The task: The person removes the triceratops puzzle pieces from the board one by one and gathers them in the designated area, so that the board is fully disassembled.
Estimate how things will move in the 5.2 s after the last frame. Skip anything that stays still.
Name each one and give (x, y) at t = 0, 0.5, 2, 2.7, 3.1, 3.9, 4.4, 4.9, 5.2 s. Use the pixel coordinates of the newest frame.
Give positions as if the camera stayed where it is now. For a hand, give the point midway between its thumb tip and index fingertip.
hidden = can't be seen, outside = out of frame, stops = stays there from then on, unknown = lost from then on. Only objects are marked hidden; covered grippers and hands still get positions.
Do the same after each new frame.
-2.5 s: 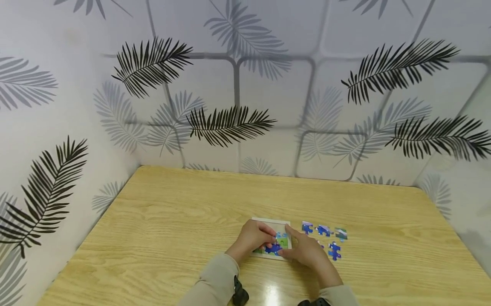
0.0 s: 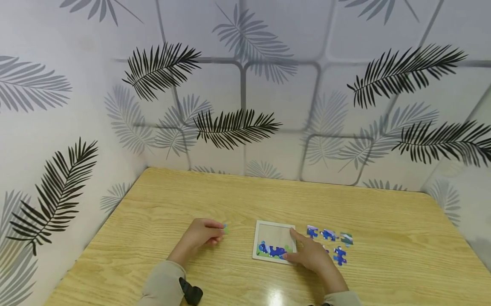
blue and green dinosaur-head corner puzzle piece: (263, 249) (263, 249) (264, 248) (264, 248) (264, 248) (265, 250) (259, 243) (240, 229) (239, 228)
left hand: (228, 223) (256, 234) (265, 242) (265, 240) (265, 241) (265, 236) (259, 227) (242, 216) (240, 216)

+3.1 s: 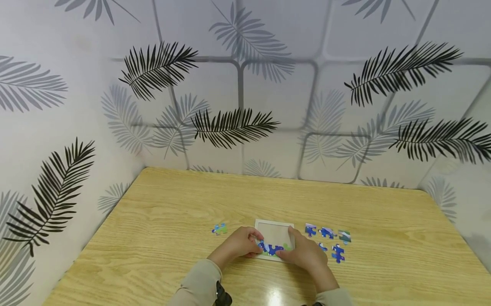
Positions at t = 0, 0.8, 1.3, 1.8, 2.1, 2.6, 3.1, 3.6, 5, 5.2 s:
blue and green dinosaur-head corner puzzle piece: (262, 247) (263, 248) (257, 242) (238, 228) stops
left hand: (263, 239) (263, 234) (258, 226) (240, 215) (239, 215) (238, 216) (258, 227) (270, 240) (270, 244) (270, 244)

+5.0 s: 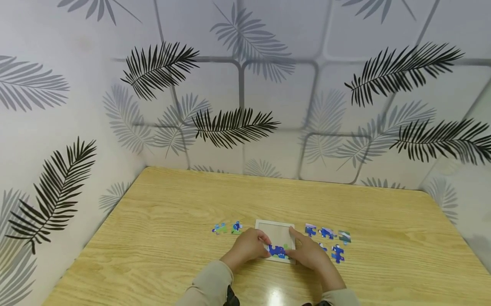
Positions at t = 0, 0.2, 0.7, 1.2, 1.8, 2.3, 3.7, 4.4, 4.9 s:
dark blue edge puzzle piece: (275, 251) (275, 250) (275, 251) (276, 250) (268, 243) (233, 236) (216, 246) stops
left hand: (269, 244) (269, 243) (270, 241) (269, 240) (262, 231) (230, 225) (227, 228) (282, 245) (282, 247)

